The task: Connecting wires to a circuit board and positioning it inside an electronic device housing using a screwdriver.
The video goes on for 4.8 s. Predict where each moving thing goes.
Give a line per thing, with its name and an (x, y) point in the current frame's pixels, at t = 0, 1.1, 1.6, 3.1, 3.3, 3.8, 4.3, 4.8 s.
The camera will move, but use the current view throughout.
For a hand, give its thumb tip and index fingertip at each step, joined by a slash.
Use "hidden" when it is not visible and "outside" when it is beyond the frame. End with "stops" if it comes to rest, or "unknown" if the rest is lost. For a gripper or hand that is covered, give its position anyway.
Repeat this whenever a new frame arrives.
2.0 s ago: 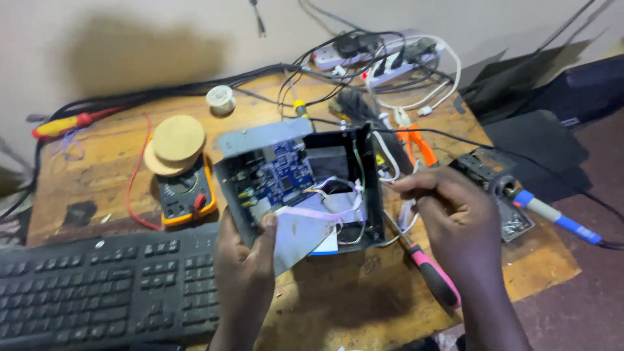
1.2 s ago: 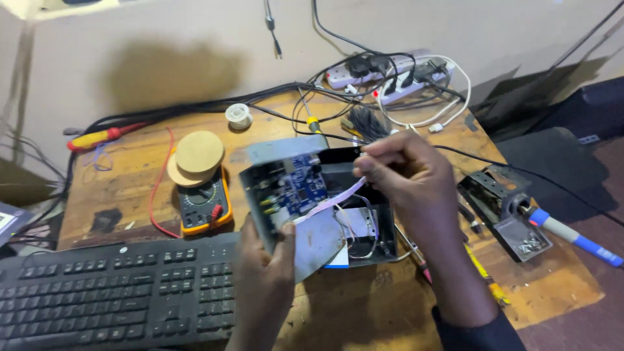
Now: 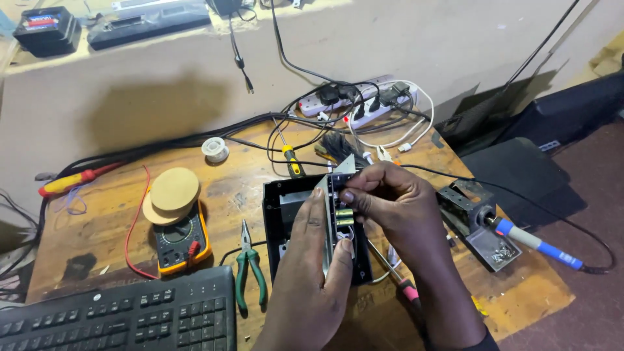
grey metal plate with blue circuit board: (336, 207) (339, 210) (338, 209) (311, 223) (309, 223) (310, 229) (317, 229) (313, 191)
white and purple ribbon cable: (351, 190) (356, 197) (351, 191) (322, 202) stops
left hand: (346, 241)/(320, 189) (350, 246)/(326, 194) (350, 246)/(322, 193) (320, 242)/(293, 172) (316, 236)/(288, 163) (317, 225)/(307, 179) (307, 271)/(303, 231) (287, 251)/(290, 222)
right hand: (341, 196)/(352, 191) (354, 198)/(372, 182) (346, 197)/(363, 186) (337, 240)/(334, 245) (350, 245)/(336, 245) (368, 298)/(334, 285) (319, 299)/(322, 249) (330, 280)/(315, 237)

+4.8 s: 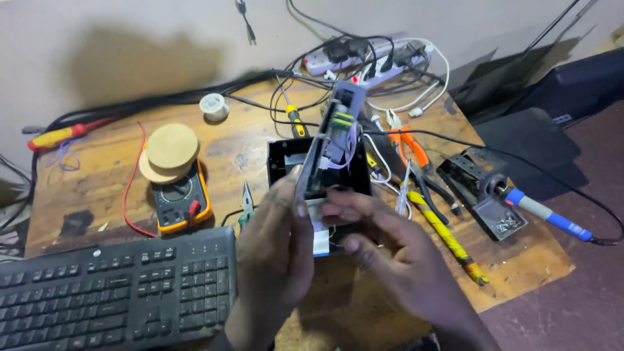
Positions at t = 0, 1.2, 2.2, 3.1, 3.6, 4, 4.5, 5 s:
grey metal plate with blue circuit board: (330, 144) (299, 155) (299, 152) (295, 148) (308, 166) (345, 198) (341, 188) (333, 212)
left hand: (299, 209)/(303, 178) (261, 178)/(267, 123) (279, 185)/(279, 181) (276, 178)/(269, 154) (283, 188)/(296, 166) (308, 219)/(325, 194) (312, 212)/(307, 177) (305, 227)/(313, 201)
right hand: (344, 241)/(327, 197) (307, 256)/(305, 252) (313, 251)/(297, 250) (322, 243)/(302, 252) (317, 241)/(314, 234) (343, 245)/(339, 208) (325, 230)/(327, 207) (415, 240)/(381, 244)

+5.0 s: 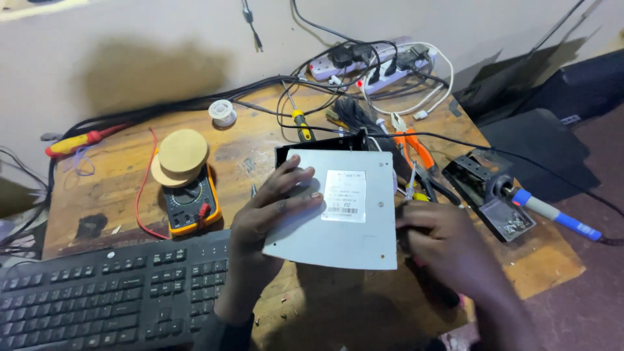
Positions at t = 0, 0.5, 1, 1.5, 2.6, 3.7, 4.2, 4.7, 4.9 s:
grey metal plate with blue circuit board: (337, 209) (349, 222) (333, 173) (334, 184) (328, 195) (317, 175) (328, 182) stops
white and purple ribbon cable: (352, 153) (352, 153) (352, 153) (352, 153) (352, 153) (352, 153) (352, 153) (362, 170) (358, 175)
left hand: (311, 224)/(319, 198) (315, 240)/(289, 183) (279, 195)/(257, 141) (297, 222)/(287, 178) (302, 232)/(297, 193) (295, 222)/(306, 171) (306, 238)/(315, 179) (317, 223)/(315, 182) (315, 224)/(315, 180)
right hand: (418, 237)/(386, 241) (394, 229)/(396, 177) (381, 169)/(377, 132) (383, 177)/(372, 143) (353, 278)/(316, 230) (359, 232)/(332, 213) (389, 175)/(377, 161) (355, 150)/(353, 152) (351, 154)/(357, 151)

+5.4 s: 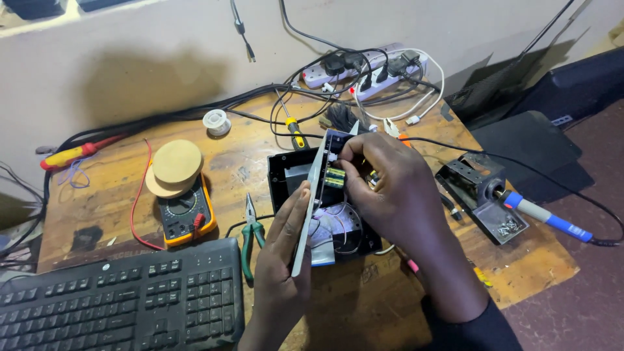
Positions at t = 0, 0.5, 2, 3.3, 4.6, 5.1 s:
grey metal plate with blue circuit board: (318, 191) (297, 189) (267, 188) (282, 209) (227, 209) (219, 218)
white and purple ribbon cable: (344, 195) (342, 193) (345, 176) hidden (307, 174) (307, 174)
left hand: (309, 235)/(308, 193) (301, 231)/(304, 216) (276, 231)/(278, 212) (296, 259)/(291, 228) (245, 260)/(223, 211) (235, 267)/(201, 217)
right hand: (347, 165)/(346, 162) (354, 165)/(364, 161) (350, 194)/(351, 150) (312, 236)/(312, 233) (351, 237)/(356, 222) (342, 251)/(353, 246)

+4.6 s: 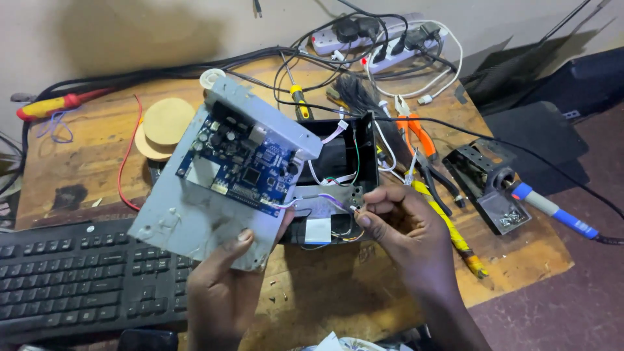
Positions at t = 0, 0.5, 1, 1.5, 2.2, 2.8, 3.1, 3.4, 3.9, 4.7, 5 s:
grey metal plate with blue circuit board: (229, 177) (219, 187) (247, 185) (287, 181) (178, 184) (243, 212) (248, 210) (257, 218) (281, 212) stops
pink and black screwdriver: (407, 271) (407, 271) (407, 271) (407, 271) (407, 271) (407, 271) (407, 271) (407, 271) (428, 258) hidden hidden
left hand: (248, 236)/(223, 179) (235, 242)/(198, 183) (265, 252)/(253, 199) (276, 246)/(282, 218) (163, 251)/(168, 189) (230, 259)/(238, 209) (236, 254)/(235, 210) (239, 251)/(247, 216) (260, 234)/(255, 235) (259, 230)/(260, 222) (261, 230)/(259, 223)
right hand: (360, 217)/(367, 202) (350, 232)/(363, 228) (296, 243)/(300, 215) (303, 225)/(317, 223) (388, 192)/(383, 167) (315, 266)/(312, 238) (312, 277)/(311, 268) (425, 228)/(414, 222) (456, 240)/(443, 215) (458, 217)/(486, 174) (451, 219)/(480, 173)

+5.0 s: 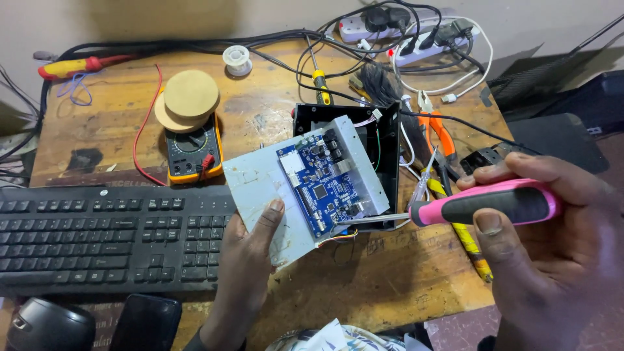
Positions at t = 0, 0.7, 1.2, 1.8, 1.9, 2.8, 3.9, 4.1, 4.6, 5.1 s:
grey metal plate with blue circuit board: (302, 189) (301, 185) (301, 185) (300, 187) (300, 187) (304, 184) (310, 173) (311, 174) (313, 174) (313, 179)
pink and black screwdriver: (453, 209) (437, 229) (433, 195) (434, 190) (439, 194) (443, 191) (441, 204) (435, 196) (479, 174) (418, 216)
left hand: (278, 206)/(275, 201) (277, 203)/(276, 196) (281, 205)/(279, 203) (284, 205)/(282, 203) (283, 206)/(283, 204) (278, 214)/(286, 203) (351, 231)/(345, 222) (354, 228)/(349, 221) (356, 227)/(351, 234) (360, 283)/(365, 272)
right hand: (486, 208)/(523, 163) (457, 264)/(453, 227) (372, 219)/(387, 177) (375, 215)/(388, 186) (381, 215)/(395, 182) (385, 217)/(392, 181) (380, 232)/(387, 194) (386, 223)/(389, 186) (424, 206)/(433, 168) (414, 242)/(416, 222)

